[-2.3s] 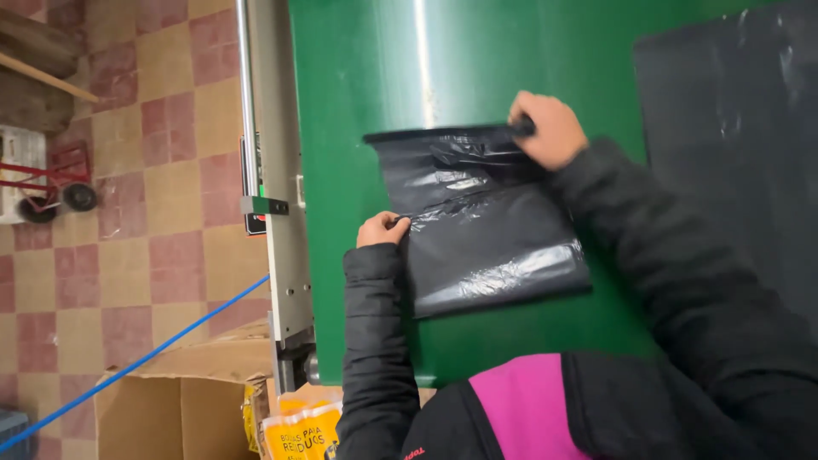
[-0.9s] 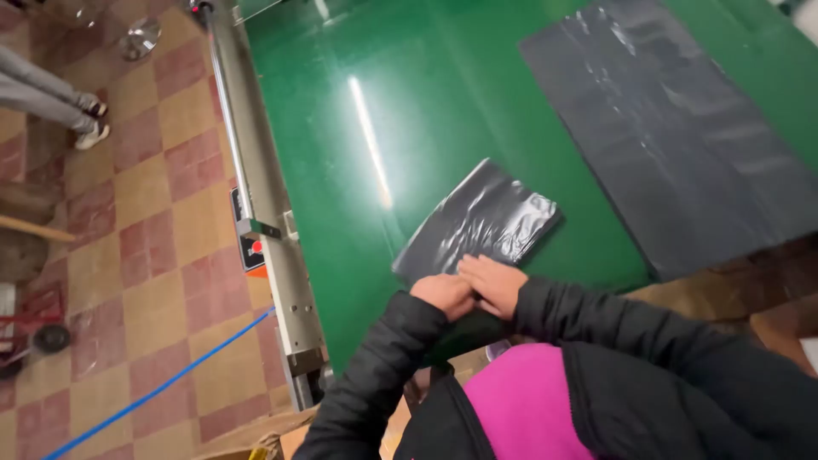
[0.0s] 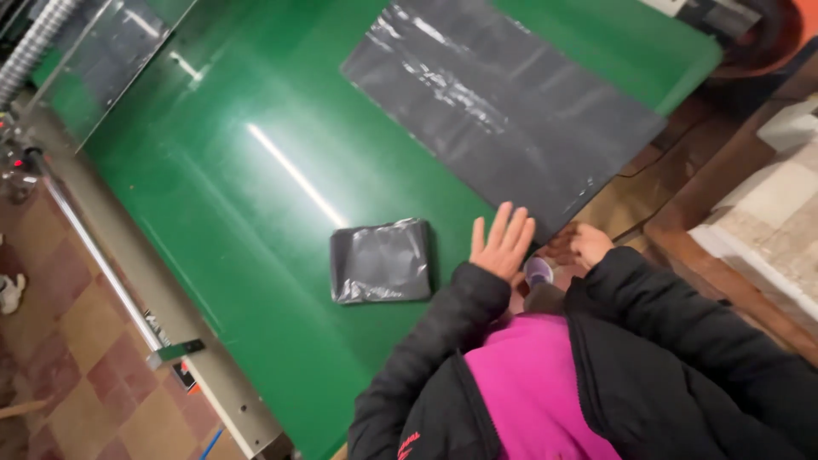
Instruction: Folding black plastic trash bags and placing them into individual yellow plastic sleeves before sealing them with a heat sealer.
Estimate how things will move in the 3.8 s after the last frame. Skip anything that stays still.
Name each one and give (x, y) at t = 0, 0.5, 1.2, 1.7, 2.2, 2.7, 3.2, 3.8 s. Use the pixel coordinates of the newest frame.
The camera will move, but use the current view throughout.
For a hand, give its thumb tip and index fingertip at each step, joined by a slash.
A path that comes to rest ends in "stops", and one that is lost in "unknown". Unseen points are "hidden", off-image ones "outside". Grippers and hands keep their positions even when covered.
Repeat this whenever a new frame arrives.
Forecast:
black trash bag stack: (501, 109) (497, 125) (459, 149) (489, 158) (490, 150) (487, 167) (524, 156) (546, 147)
left hand: (520, 266)/(521, 215) (541, 190)/(544, 174) (414, 160)/(411, 162) (412, 155)/(407, 165) (419, 144)/(407, 140) (504, 161)/(452, 138) (531, 169)/(531, 175) (506, 115)/(483, 120)
right hand: (563, 247)/(551, 238) (648, 138)/(668, 108) (455, 48)/(474, 20) (517, 39)/(504, 27) (553, 81)/(530, 74) (491, 120)/(490, 74) (551, 203)/(524, 188) (594, 145)/(586, 132)

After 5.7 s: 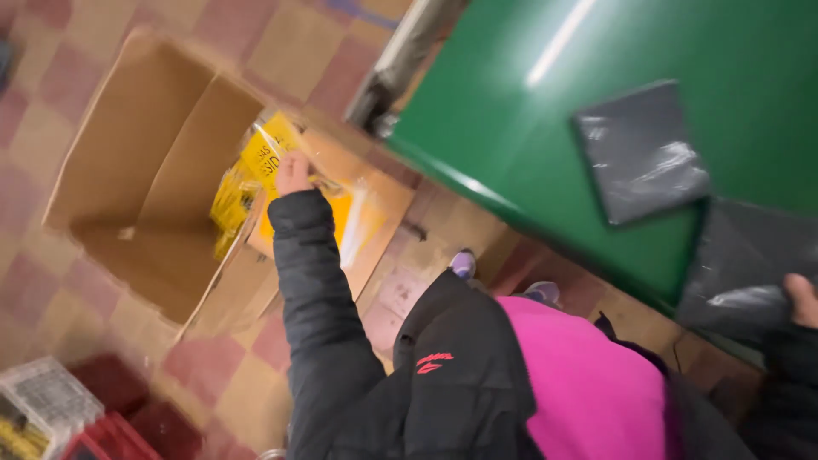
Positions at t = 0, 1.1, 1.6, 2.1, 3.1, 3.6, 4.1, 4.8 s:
black trash bag stack: (642, 151) (642, 151) (642, 151) (642, 151) (627, 177) (581, 206) (551, 225) (637, 260)
black trash bag stack: (751, 271) (738, 314) (734, 302) (735, 325) hidden hidden hidden hidden
yellow printed plastic sleeve: (275, 156) outside outside (807, 273) hidden hidden hidden (767, 226)
yellow printed plastic sleeve: hidden (302, 209) (302, 209) (302, 209) (302, 209) (250, 225) (240, 228) (608, 87)
left hand: (301, 155)/(306, 153) (785, 287)/outside (725, 234)/(718, 221) (701, 276)/(695, 271) (481, 176)/(474, 172) (297, 240)/(288, 243) (249, 231)/(247, 237) (608, 152)/(606, 150)
right hand: (792, 276)/(799, 284) (786, 312)/(798, 308) outside/(814, 285) (797, 348)/(790, 360) (674, 187)/(680, 194) unknown

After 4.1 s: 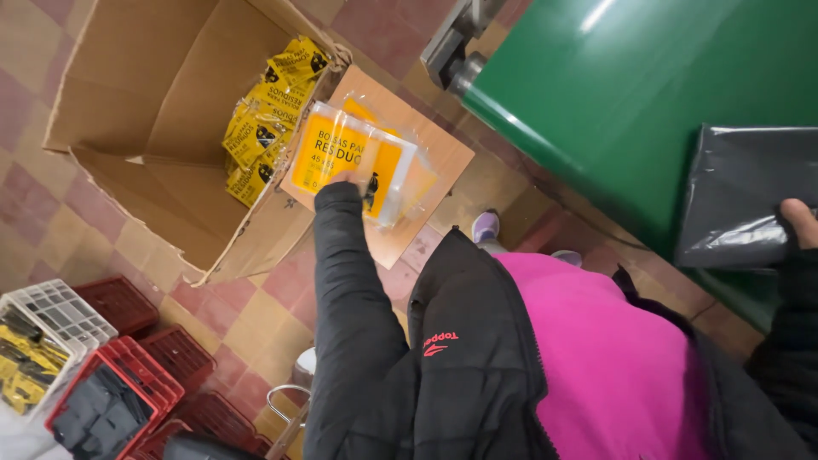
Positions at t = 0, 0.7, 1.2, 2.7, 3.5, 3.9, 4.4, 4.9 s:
black trash bag stack: (751, 195) outside outside hidden hidden hidden hidden hidden
yellow printed plastic sleeve: (348, 160) outside outside outside outside outside outside outside
left hand: (356, 164)/(353, 170) outside outside outside outside outside outside outside
right hand: (781, 200)/(784, 181) outside outside outside outside outside outside outside

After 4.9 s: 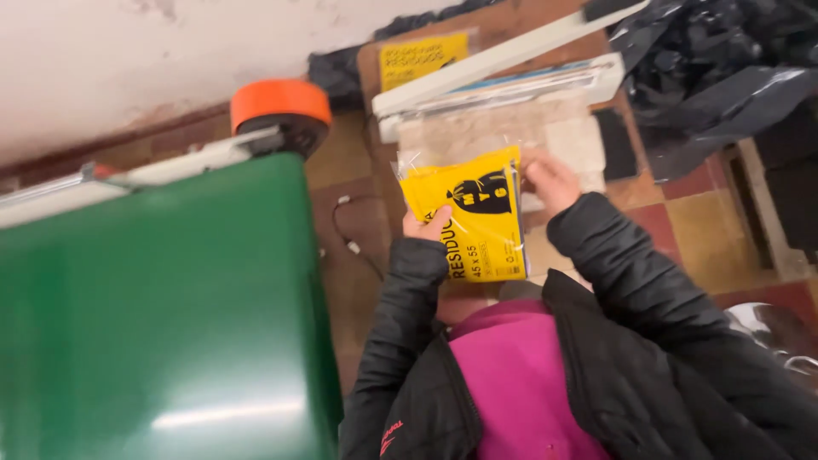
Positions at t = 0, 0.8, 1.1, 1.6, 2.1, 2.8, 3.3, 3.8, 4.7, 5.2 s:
yellow printed plastic sleeve: (470, 215) (467, 172) (455, 165) (469, 165) (481, 168) (463, 154) (471, 142) (458, 147) stops
white heat sealer arm with black handle: (511, 54) (511, 54) (511, 54) (511, 54) (511, 54) (511, 54) (523, 54) (499, 91) stops
left hand: (449, 208)/(443, 191) (432, 143)/(427, 151) (417, 129)/(411, 142) (434, 118)/(426, 129) (442, 119)/(435, 130) (426, 116)/(418, 121) (462, 112)/(439, 97) (465, 141)/(436, 115) (494, 139)/(468, 111) (494, 144)/(467, 118)
right hand: (530, 166)/(520, 156) (581, 109)/(578, 110) (576, 102)/(572, 102) (583, 95)/(585, 96) (591, 97)/(592, 100) (584, 95)/(586, 97) (553, 12)/outside (535, 59)/(548, 49) stops

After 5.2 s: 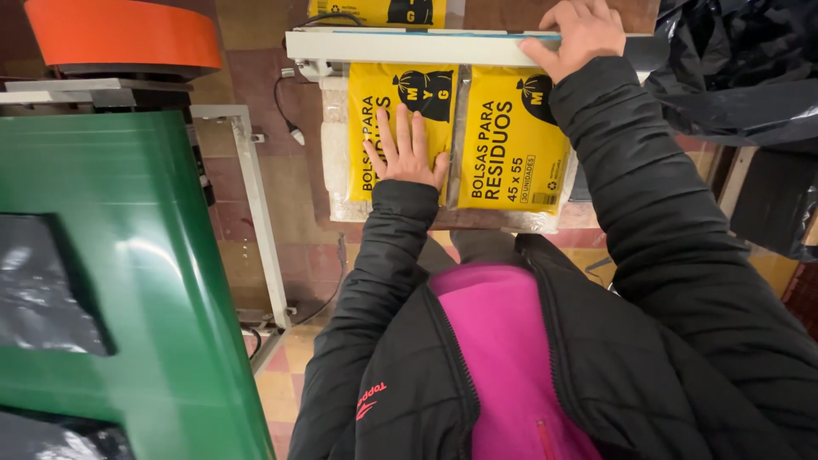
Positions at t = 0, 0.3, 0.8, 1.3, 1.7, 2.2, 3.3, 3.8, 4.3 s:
yellow printed plastic sleeve: (515, 138) (515, 138) (515, 138) (515, 138) (515, 138) (515, 138) (513, 170) (336, 437) outside
yellow printed plastic sleeve: (401, 134) (401, 134) (401, 134) (401, 134) (401, 134) (404, 133) (324, 213) outside outside
white heat sealer arm with black handle: (476, 49) (474, 48) (474, 49) (474, 49) (475, 49) (479, 56) (506, 44) hidden hidden
left hand: (444, 153)/(415, 112) (445, 153)/(416, 112) (443, 155)/(415, 113) (443, 155)/(415, 113) (443, 155)/(415, 112) (415, 137)/(361, 109) (323, 239)/(304, 240) outside outside
right hand: (536, 47)/(551, 30) (535, 47)/(551, 32) (535, 47)/(550, 34) (535, 48)/(550, 33) (533, 47)/(549, 34) (530, 43)/(549, 30) (528, 171)/(521, 156) outside outside

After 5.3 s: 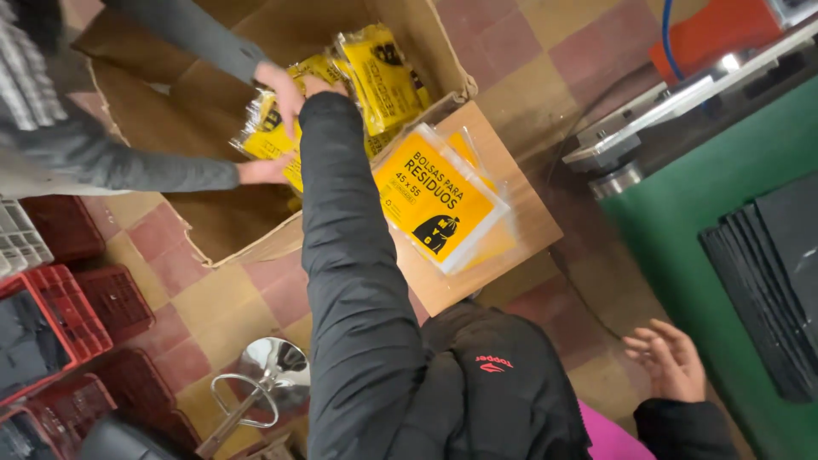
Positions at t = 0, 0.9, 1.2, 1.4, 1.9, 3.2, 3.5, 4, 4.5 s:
black trash bag stack: (773, 287) outside outside outside outside outside outside outside (786, 303)
left hand: (339, 80)/(308, 72) (718, 313)/(761, 279) (722, 310)/(760, 292) (718, 308)/(753, 297) outside (816, 134)/outside outside (727, 248)/(727, 243) (795, 242)/(772, 236)
right hand: (658, 340)/(655, 322) outside/(776, 324) outside (800, 316)/(765, 330) outside outside outside outside (815, 369)/(810, 345)

